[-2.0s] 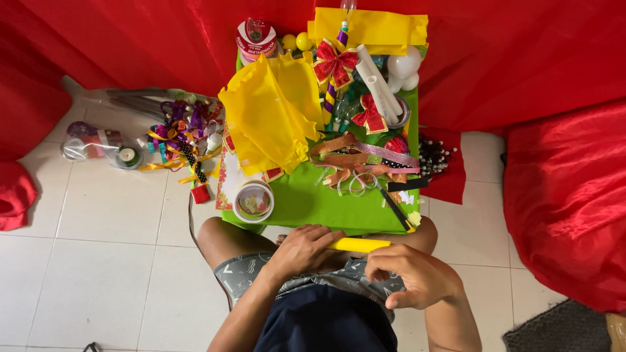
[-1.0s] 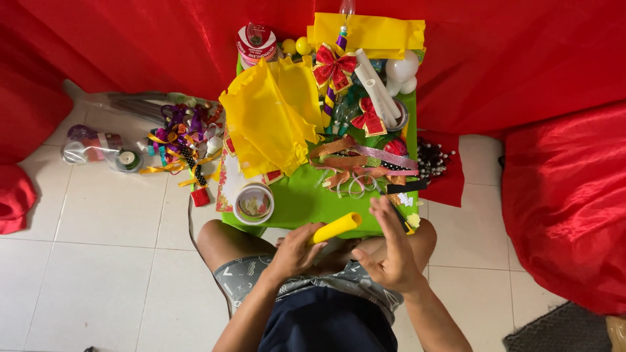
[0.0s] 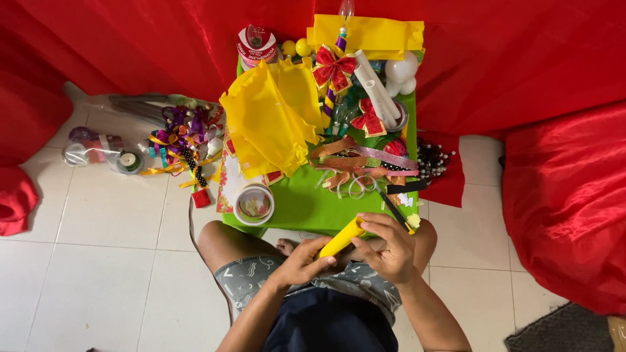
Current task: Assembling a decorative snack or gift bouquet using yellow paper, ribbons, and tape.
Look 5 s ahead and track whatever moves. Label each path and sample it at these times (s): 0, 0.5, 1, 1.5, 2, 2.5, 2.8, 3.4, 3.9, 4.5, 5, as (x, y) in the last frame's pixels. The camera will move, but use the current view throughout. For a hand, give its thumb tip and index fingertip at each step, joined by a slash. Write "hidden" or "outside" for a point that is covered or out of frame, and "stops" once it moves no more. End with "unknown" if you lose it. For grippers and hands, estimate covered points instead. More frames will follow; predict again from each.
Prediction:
yellow paper tube: (337, 242) (339, 242) (339, 246) (339, 244) (339, 241) (334, 233) (309, 196) (305, 190) (308, 195) (309, 190) (306, 189)
left hand: (332, 255)/(342, 248) (332, 260)/(341, 254) (329, 258)/(336, 254) (328, 258)/(337, 252) (331, 255)/(339, 246) (328, 251)/(337, 241) (307, 202)/(319, 198) (300, 191)/(304, 176) (301, 191)/(300, 181) (315, 195)/(316, 179) (310, 192)/(309, 174)
right hand: (348, 238)/(360, 223) (348, 237)/(359, 225) (357, 247)/(372, 248) (354, 244)/(369, 245) (352, 238)/(365, 232) (353, 232)/(365, 217) (335, 213)/(337, 200) (339, 204)/(331, 197) (344, 201)/(335, 195) (331, 215)/(331, 199) (328, 211)/(326, 200)

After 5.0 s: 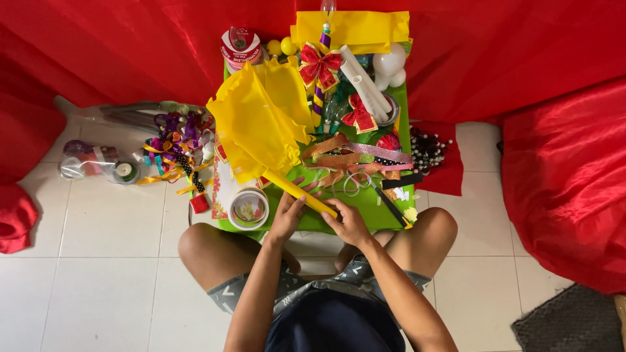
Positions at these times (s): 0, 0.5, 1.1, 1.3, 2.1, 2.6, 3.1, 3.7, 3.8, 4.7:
yellow paper tube: (300, 194) (303, 196) (315, 203) (317, 204) (316, 198) stops
black polka-dot ribbon: (366, 157) (366, 157) (366, 157) (366, 157) (366, 157) (345, 142) (373, 166) (353, 172) (353, 173) (381, 134)
pink glitter ribbon: (382, 153) (382, 153) (382, 153) (382, 153) (382, 153) (382, 153) (382, 153) (382, 153) (382, 153) (364, 147)
copper glitter ribbon: (338, 159) (338, 159) (338, 159) (338, 159) (336, 164) (358, 163) (345, 157) (345, 157) (345, 157) (342, 162)
light green glitter ribbon: hidden hidden hidden hidden hidden (344, 149) (315, 168) stops
left hand: (304, 197)/(302, 177) (304, 193)/(305, 178) (308, 206)/(313, 201) (311, 200)/(312, 194) (305, 197)/(306, 197) stops
right hand: (324, 214)/(321, 203) (320, 218)/(318, 207) (330, 214)/(334, 201) (341, 199)/(341, 192) (349, 162)/(346, 155) (362, 152)/(357, 145) (335, 185)/(325, 175) (376, 173)/(367, 165) (374, 174)/(367, 165) (383, 134)/(383, 129)

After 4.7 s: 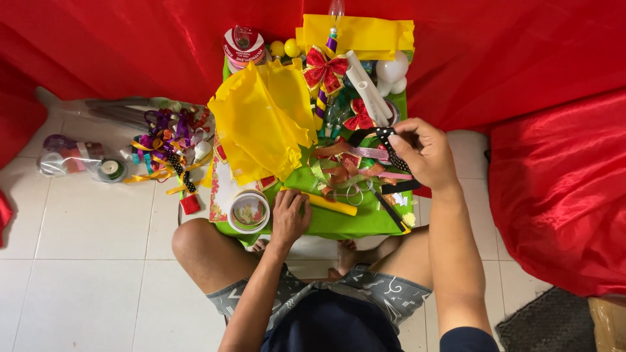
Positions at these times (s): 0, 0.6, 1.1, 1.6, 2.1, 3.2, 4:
black polka-dot ribbon: (387, 140) (347, 142) (339, 162) stops
plain black ribbon: (401, 186) (401, 186) (400, 186) (397, 185) (403, 166) (404, 179) (370, 171)
pink glitter ribbon: (370, 153) (381, 154) (387, 154) (387, 154) (387, 154) (387, 154) (376, 151)
copper glitter ribbon: (347, 166) (344, 176) (344, 176) (344, 176) (344, 176) (342, 178) (333, 186)
light green glitter ribbon: (319, 171) (319, 171) (319, 171) (319, 171) (319, 171) (364, 172) (357, 188)
left hand: (306, 199)/(307, 199) (306, 198)/(308, 199) (305, 199)/(308, 199) (305, 199)/(307, 199) (304, 199)/(307, 198) (365, 198)/(374, 188) (301, 205)/(309, 199)
right hand: (390, 140)/(390, 135) (364, 138)/(359, 133) (420, 190)/(413, 176) (414, 185)/(410, 177) (420, 166)/(415, 157) (428, 187)/(424, 172) (384, 148)/(385, 143)

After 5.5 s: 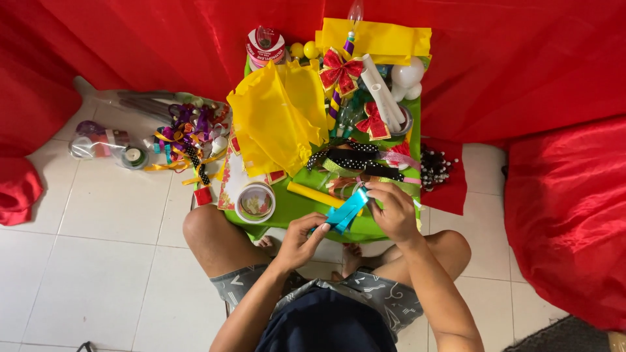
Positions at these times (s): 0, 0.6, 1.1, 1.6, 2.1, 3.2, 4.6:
yellow paper tube: (325, 198) (325, 198) (325, 198) (325, 198) (325, 198) (336, 211) (343, 231)
shiny teal ribbon: (346, 210) (336, 201) (329, 257) (315, 225) (284, 239) (319, 210) (326, 221)
left hand: (328, 225)/(334, 232) (272, 214)/(282, 224) (322, 263)/(318, 263) (270, 223)/(270, 222) (266, 212)/(278, 207) (313, 222)/(325, 220) (318, 226)/(331, 229)
right hand: (368, 192)/(369, 194) (399, 191)/(398, 191) (339, 268)/(322, 234) (338, 243)/(340, 249) (317, 238)/(307, 239) (338, 223)/(344, 196) (337, 240)/(333, 208)

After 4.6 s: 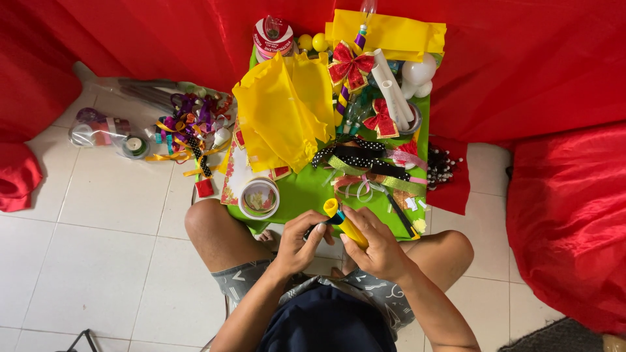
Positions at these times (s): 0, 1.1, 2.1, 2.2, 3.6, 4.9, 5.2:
yellow paper tube: (350, 230) (344, 221) (343, 251) (341, 249) (348, 221) (298, 140) (307, 153)
shiny teal ribbon: (333, 219) (333, 201) (338, 217) (342, 220) (317, 236) (319, 219) (319, 196)
left hand: (325, 224)/(337, 228) (324, 216)/(321, 200) (323, 219)/(323, 206) (322, 220)/(321, 206) (290, 218)/(287, 202) (253, 150)/(244, 147) (247, 160)/(239, 146)
right hand: (343, 239)/(340, 207) (339, 227)/(325, 208) (349, 219)/(328, 207) (348, 223)/(343, 226) (323, 248)/(322, 252) (366, 291)/(363, 284) (347, 238)/(337, 236)

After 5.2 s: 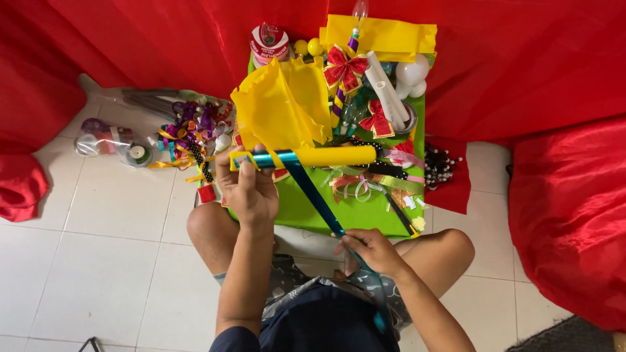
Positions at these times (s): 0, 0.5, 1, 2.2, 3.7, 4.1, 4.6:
yellow paper tube: (303, 157) (329, 257) (304, 188) (323, 239) (308, 225) (297, 182) (303, 204)
shiny teal ribbon: (315, 198) (338, 212) (287, 184) (339, 219) (327, 230) (314, 182) (303, 204)
left hand: (245, 164)/(238, 151) (284, 224)/(289, 205) (258, 179)/(255, 173) (280, 225)/(277, 206) (263, 214)/(256, 201) (250, 180)/(247, 180) (249, 196)/(242, 188)
right hand: (344, 240)/(334, 238) (383, 171)/(363, 150) (462, 245)/(431, 224) (367, 171)/(353, 164) (375, 173)/(370, 163) (370, 238)/(401, 194) (358, 217)/(343, 184)

